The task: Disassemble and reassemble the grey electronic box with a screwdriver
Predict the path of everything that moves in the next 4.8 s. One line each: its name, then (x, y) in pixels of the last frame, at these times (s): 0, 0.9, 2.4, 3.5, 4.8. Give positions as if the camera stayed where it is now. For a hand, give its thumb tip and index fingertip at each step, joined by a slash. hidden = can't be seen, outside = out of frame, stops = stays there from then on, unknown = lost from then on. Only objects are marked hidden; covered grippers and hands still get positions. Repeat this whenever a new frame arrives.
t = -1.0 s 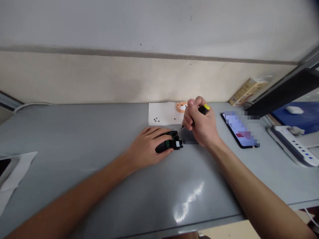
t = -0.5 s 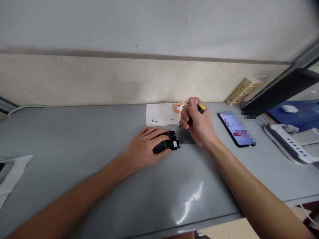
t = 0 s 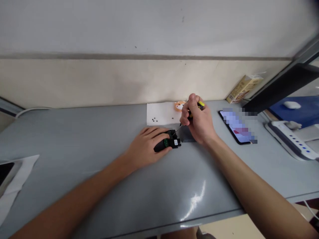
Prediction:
black and yellow screwdriver: (191, 114) (189, 117) (185, 117) (191, 113) (189, 115)
right hand: (195, 93)/(191, 107) (187, 97)/(190, 108) (199, 91)/(189, 105) (195, 90)/(190, 105) (194, 95)/(189, 106)

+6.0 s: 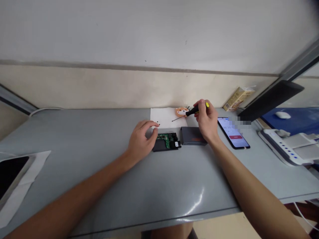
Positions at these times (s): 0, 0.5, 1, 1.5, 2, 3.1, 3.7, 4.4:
black and yellow screwdriver: (193, 111) (185, 116) (185, 116) (183, 118) (180, 120) (170, 118) (167, 116) (170, 119)
small dark screw: (172, 121) (161, 131) (161, 131) (159, 133) (158, 136) hidden hidden hidden
left hand: (156, 129)/(159, 128) (161, 132)/(162, 131) (160, 132)/(160, 132) (150, 134)/(156, 131) (151, 133)/(158, 137) stops
right hand: (202, 100)/(194, 109) (197, 102)/(188, 113) (197, 101)/(187, 112) (191, 104)/(184, 114) (185, 108)/(180, 117) (166, 104)/(172, 113) (178, 98)/(164, 109) (170, 101)/(174, 111)

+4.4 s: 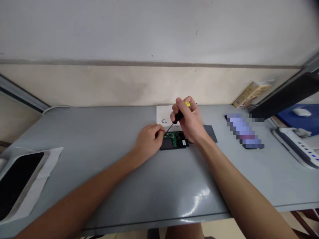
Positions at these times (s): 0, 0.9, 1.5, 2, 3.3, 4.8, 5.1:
black and yellow screwdriver: (178, 116) (178, 111) (177, 112) (178, 115) (178, 111) (211, 136) (195, 143)
grey metal box cover: (208, 134) (208, 134) (208, 134) (208, 134) (208, 134) (198, 136) (186, 143)
left hand: (160, 131)/(166, 134) (159, 131)/(165, 133) (159, 133)/(166, 134) (160, 132)/(166, 134) (162, 133)/(166, 135) (164, 150)/(167, 130) (170, 154)/(171, 135)
right hand: (180, 97)/(182, 107) (192, 94)/(179, 103) (183, 99)/(179, 106) (187, 98)/(180, 109) (191, 95)/(178, 105) (206, 146)/(196, 132) (193, 155)/(183, 139)

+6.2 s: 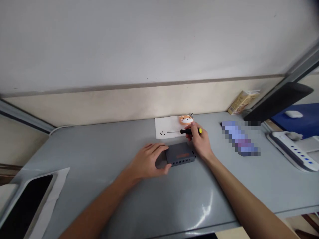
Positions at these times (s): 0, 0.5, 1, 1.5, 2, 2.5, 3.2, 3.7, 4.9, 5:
black and yellow screwdriver: (187, 131) (189, 133) (194, 135) (193, 136) (185, 132) (191, 129) (212, 130) (210, 131) (186, 129) (190, 127)
grey metal box cover: (180, 154) (178, 151) (176, 147) (176, 148) (176, 147) (177, 148) (182, 145) (183, 146) (179, 148) (179, 147)
left hand: (168, 164)/(169, 149) (165, 152)/(167, 147) (161, 144)/(166, 147) (162, 153)/(166, 150) (161, 154)/(167, 152) (163, 151)/(167, 148) (178, 148)/(183, 146) (180, 148)/(187, 144) (171, 155)/(180, 145) (170, 152)/(175, 143)
right hand: (194, 123)/(187, 130) (197, 123)/(188, 131) (203, 120)/(195, 133) (200, 122)/(193, 135) (191, 125)/(184, 130) (201, 121)/(192, 128) (215, 120)/(214, 127) (214, 120)/(213, 128) (194, 122)/(185, 127) (198, 120)/(189, 125)

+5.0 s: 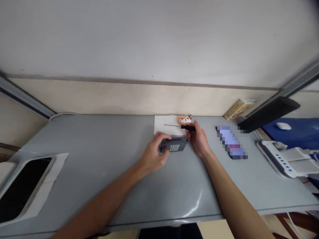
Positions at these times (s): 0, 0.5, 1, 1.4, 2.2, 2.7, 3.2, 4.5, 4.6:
black and yellow screwdriver: (186, 127) (199, 126) (200, 126) (198, 130) (193, 135) (182, 132) (183, 129) (202, 133) (203, 133)
grey metal box cover: (174, 144) (179, 148) (179, 148) (177, 146) (178, 147) (178, 146) (176, 146) (173, 144) (173, 145)
left hand: (166, 147)/(172, 140) (171, 145)/(171, 140) (172, 158)/(176, 141) (168, 142)/(169, 148) (162, 144)/(170, 144) (156, 142)/(164, 143) (167, 150)/(175, 145) (171, 147)/(177, 141) (171, 147)/(177, 142)
right hand: (196, 121)/(186, 125) (208, 119)/(200, 123) (207, 120)/(202, 123) (203, 124)/(201, 128) (198, 127)/(195, 132) (185, 127)/(181, 130) (190, 124)/(183, 127) (207, 127)/(206, 132) (208, 126)/(207, 132)

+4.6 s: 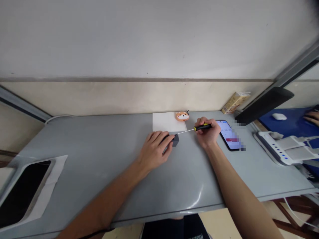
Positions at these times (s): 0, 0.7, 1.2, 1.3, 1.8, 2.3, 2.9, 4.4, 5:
black and yellow screwdriver: (200, 127) (200, 128) (203, 127) (203, 127) (203, 127) (207, 153) (191, 155) (199, 141) (202, 140)
left hand: (170, 143)/(175, 137) (170, 143)/(176, 136) (168, 144)/(176, 136) (165, 144)/(173, 134) (166, 140)/(166, 135) (166, 139)/(167, 140) (166, 139)/(167, 139) (162, 125)/(161, 126) (157, 130)/(157, 130)
right hand: (205, 120)/(204, 126) (204, 121)/(203, 126) (208, 121)/(208, 125) (208, 122)/(207, 126) (210, 122)/(208, 125) (211, 146)/(206, 154) (196, 148)/(191, 157) (207, 134)/(202, 138) (210, 134)/(205, 137)

